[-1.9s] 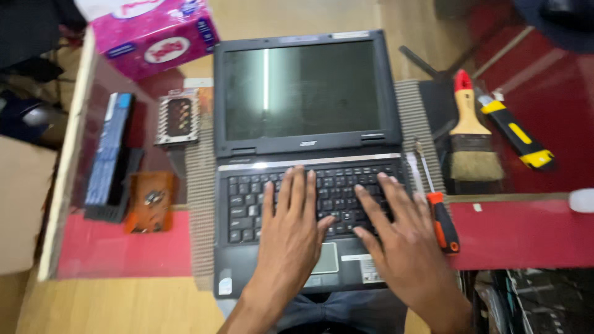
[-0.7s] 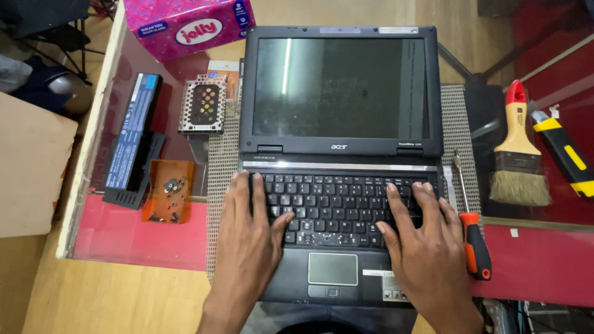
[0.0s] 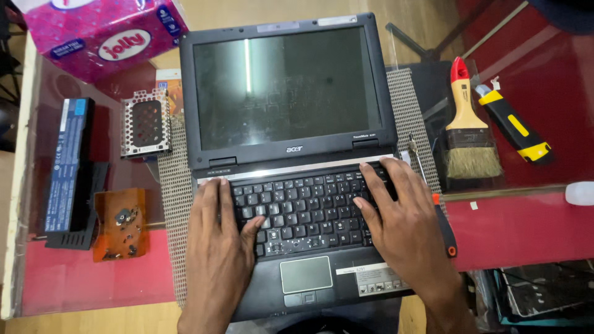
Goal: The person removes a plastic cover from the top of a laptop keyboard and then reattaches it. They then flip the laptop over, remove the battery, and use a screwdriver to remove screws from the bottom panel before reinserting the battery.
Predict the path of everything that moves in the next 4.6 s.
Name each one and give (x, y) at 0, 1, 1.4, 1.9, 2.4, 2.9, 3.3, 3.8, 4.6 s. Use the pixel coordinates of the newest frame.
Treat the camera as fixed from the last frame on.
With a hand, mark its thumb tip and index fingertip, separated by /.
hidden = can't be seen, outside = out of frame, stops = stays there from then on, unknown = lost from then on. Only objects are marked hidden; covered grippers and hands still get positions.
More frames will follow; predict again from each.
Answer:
left hand: (261, 222)/(226, 187) (318, 204)/(312, 193) (319, 219)/(343, 188) (322, 218)/(352, 185) (336, 199)/(343, 177) (330, 218)/(350, 189) (359, 228)/(356, 179) (358, 226)/(354, 178) (342, 218)/(283, 174)
right hand: (358, 205)/(364, 170) (395, 207)/(384, 177) (385, 207)/(379, 180) (381, 197)/(381, 171) (378, 187)/(382, 171) (371, 226)/(365, 191) (365, 218)/(366, 193) (359, 201)/(357, 169) (352, 198)/(340, 165)

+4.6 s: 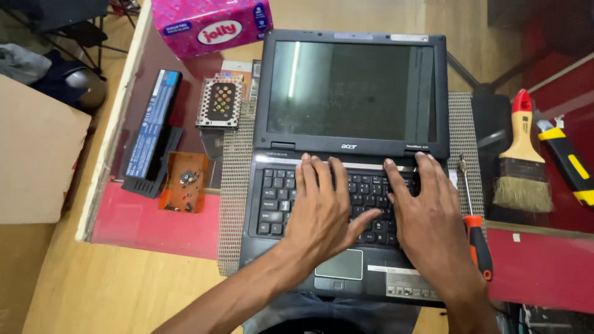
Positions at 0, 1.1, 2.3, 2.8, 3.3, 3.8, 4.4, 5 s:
left hand: (382, 216)/(335, 164) (337, 214)/(284, 160) (335, 213)/(309, 160) (333, 211)/(306, 161) (328, 211)/(303, 163) (266, 161)/(248, 134) (278, 147)/(250, 116) (319, 196)/(313, 174)
right hand: (395, 199)/(390, 166) (395, 199)/(388, 166) (365, 198)/(348, 170) (417, 159)/(422, 157) (411, 165)/(440, 98) (409, 166)/(447, 96) (412, 163)/(450, 90) (392, 210)/(395, 179)

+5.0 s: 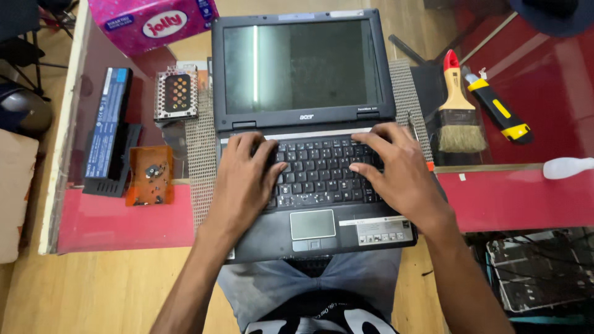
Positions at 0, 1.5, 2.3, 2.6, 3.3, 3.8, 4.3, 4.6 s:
left hand: (285, 168)/(277, 149) (283, 180)/(280, 159) (282, 170)/(286, 148) (308, 175)/(290, 151) (354, 208)/(317, 156) (331, 189)/(317, 153) (288, 181)/(327, 145) (371, 190)/(376, 155)
right hand: (354, 172)/(352, 142) (345, 180)/(346, 156) (345, 171)/(348, 153) (341, 177)/(350, 151) (346, 190)/(351, 157) (405, 180)/(395, 155) (386, 198)/(382, 173) (389, 197)/(383, 171)

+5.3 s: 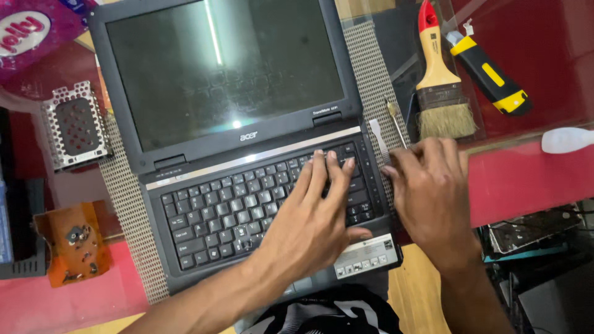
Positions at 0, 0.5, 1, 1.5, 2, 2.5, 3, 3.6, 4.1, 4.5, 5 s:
thin metal pry tool: (381, 145) (376, 136) (381, 127) (362, 136) (367, 149) (365, 152) (366, 142) (378, 147) (371, 144) (376, 147) (327, 152)
left hand: (374, 243)/(344, 171) (369, 231)/(348, 168) (369, 225)/(348, 169) (372, 222)/(347, 168) (374, 219)/(345, 177) (376, 220)/(348, 176) (375, 220)/(349, 175) (352, 207)/(340, 177) (360, 222)/(350, 173) (338, 240)/(342, 184) (274, 261)/(232, 203)
right hand: (389, 175)/(394, 160) (387, 153)/(395, 153) (391, 139)/(387, 139) (386, 142)/(381, 139) (405, 151)/(386, 145) (404, 159)/(382, 153) (392, 150)/(386, 145) (403, 158)/(399, 149) (394, 154)/(391, 146) (402, 157)/(399, 150) (348, 153)/(350, 159)

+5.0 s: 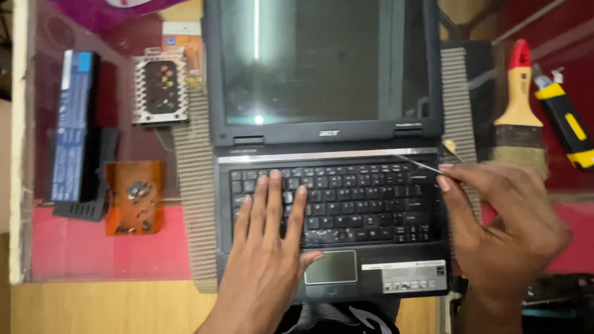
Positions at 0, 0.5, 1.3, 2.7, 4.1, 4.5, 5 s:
thin metal pry tool: (422, 165) (325, 174) (324, 170) (323, 167) (313, 167) (322, 162) (316, 163)
left hand: (325, 259)/(305, 193) (324, 239)/(293, 182) (329, 229)/(297, 178) (328, 224)/(293, 178) (327, 224)/(296, 179) (329, 222)/(296, 180) (311, 239)/(268, 192)
right hand: (446, 171)/(448, 177) (355, 184)/(336, 177) (349, 181)/(338, 173) (345, 171)/(340, 169) (336, 174)/(332, 173) (342, 171)/(336, 166) (338, 175)/(332, 170)

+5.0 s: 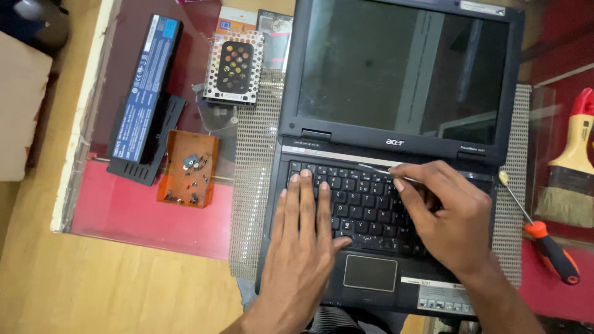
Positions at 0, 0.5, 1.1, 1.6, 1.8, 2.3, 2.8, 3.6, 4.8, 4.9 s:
thin metal pry tool: (380, 170) (323, 171) (316, 174) (317, 172) (318, 172) (317, 174) (318, 173) (321, 169) (326, 166) (335, 156)
left hand: (354, 243)/(325, 189) (350, 233)/(323, 192) (350, 228)/(321, 192) (350, 228)/(322, 192) (350, 228)/(320, 191) (350, 229)/(322, 192) (351, 229)/(321, 193) (348, 227)/(321, 193) (333, 225)/(310, 183) (332, 225)/(311, 185)
right hand: (400, 185)/(395, 179) (351, 182)/(338, 174) (343, 186)/(332, 177) (342, 186)/(334, 173) (343, 184)/(333, 172) (342, 185)/(333, 177) (339, 182)/(334, 175) (346, 181)/(338, 174) (348, 177)/(344, 171) (356, 171)/(352, 169)

